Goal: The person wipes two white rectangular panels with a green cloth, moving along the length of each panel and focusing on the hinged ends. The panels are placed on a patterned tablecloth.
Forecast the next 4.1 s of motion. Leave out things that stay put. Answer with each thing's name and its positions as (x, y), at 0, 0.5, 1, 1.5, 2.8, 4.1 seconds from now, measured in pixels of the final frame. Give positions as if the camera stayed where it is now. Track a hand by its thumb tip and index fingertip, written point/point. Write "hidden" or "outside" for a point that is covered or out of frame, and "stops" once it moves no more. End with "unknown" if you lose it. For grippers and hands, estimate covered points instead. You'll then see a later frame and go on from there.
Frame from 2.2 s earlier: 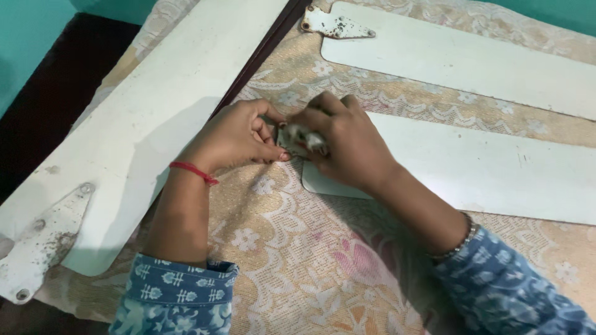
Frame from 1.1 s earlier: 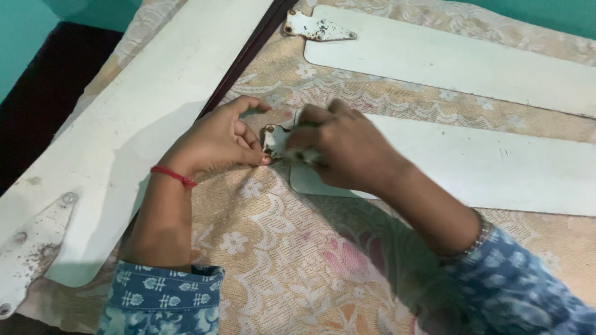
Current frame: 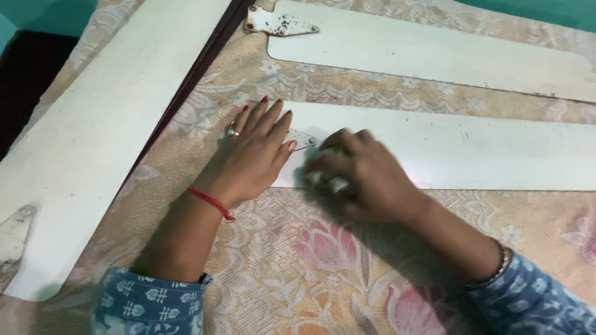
green and white cloth: (330, 173) (323, 136) (372, 137) (391, 156) (473, 137) (526, 224)
left hand: (291, 143)/(287, 112) (287, 139)/(283, 111) (308, 153)/(283, 108) (307, 154)/(283, 109) (436, 150)/(426, 114) (364, 153)/(340, 104)
right hand: (320, 194)/(308, 168) (313, 171)/(311, 147) (355, 161)/(351, 146) (395, 182)/(382, 149) (456, 153)/(464, 123) (502, 183)/(511, 135)

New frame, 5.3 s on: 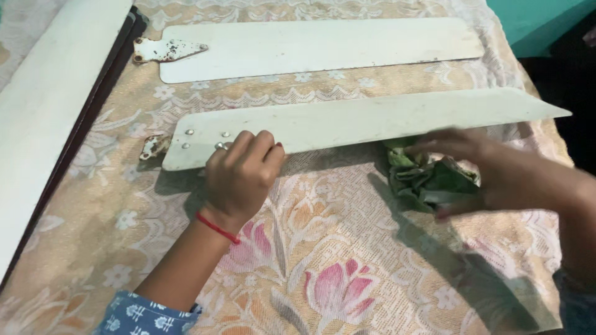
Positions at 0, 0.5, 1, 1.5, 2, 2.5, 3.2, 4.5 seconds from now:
green and white cloth: (428, 180) (425, 154) (240, 133) (246, 136) (234, 158) (217, 147) (175, 143) (179, 144)
left hand: (276, 148)/(275, 154) (293, 175)/(286, 168) (265, 172)/(238, 116) (264, 187)/(217, 104) (217, 202)/(175, 112) (209, 203)/(166, 138) (204, 198)/(158, 144) (204, 199)/(155, 121)
right hand: (438, 205)/(412, 148) (447, 190)/(423, 134) (247, 156)/(229, 94) (248, 138)/(234, 108) (227, 185)/(209, 164) (220, 171)/(210, 154) (185, 151)/(165, 132) (194, 150)/(176, 141)

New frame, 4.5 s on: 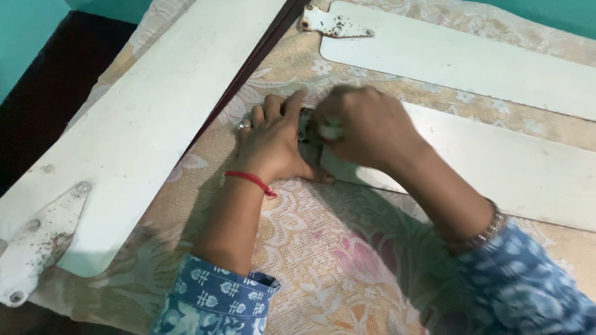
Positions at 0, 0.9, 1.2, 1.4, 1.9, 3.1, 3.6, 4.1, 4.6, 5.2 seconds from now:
green and white cloth: (324, 126) (346, 115) (354, 136) (356, 103) (360, 99) (350, 136) (344, 151) (330, 161) (333, 164) (361, 146)
left hand: (324, 188)/(302, 93) (327, 188)/(321, 117) (328, 189)/(318, 117) (329, 189)/(320, 117) (325, 187)/(323, 118) (334, 196)/(326, 96) (327, 188)/(320, 85) (319, 184)/(325, 81) (321, 192)/(329, 89) (338, 192)/(331, 103)
right hand: (334, 136)/(320, 121) (340, 127)/(332, 107) (347, 150)/(338, 130) (350, 111)/(343, 91) (359, 108)/(347, 89) (346, 148)/(336, 124) (347, 173)/(332, 141) (326, 178)/(315, 152) (332, 186)/(316, 156) (357, 158)/(347, 136)

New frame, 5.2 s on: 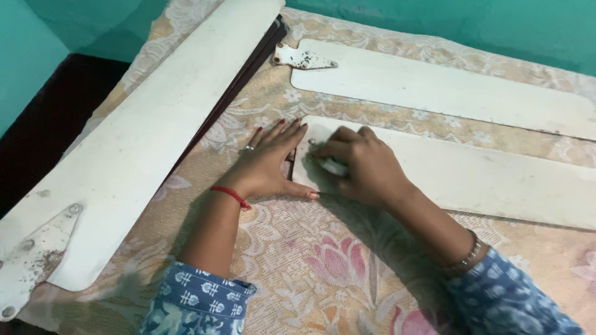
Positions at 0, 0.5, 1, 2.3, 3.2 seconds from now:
green and white cloth: (331, 162) (332, 151) (316, 153) (354, 138) (373, 190)
left hand: (314, 205)/(304, 125) (317, 201)/(297, 111) (318, 201)/(288, 104) (313, 198)/(307, 120) (323, 212)/(326, 121)
right hand: (327, 173)/(318, 153) (325, 159)/(319, 144) (313, 161)/(300, 147) (350, 145)/(345, 130) (359, 208)/(350, 190)

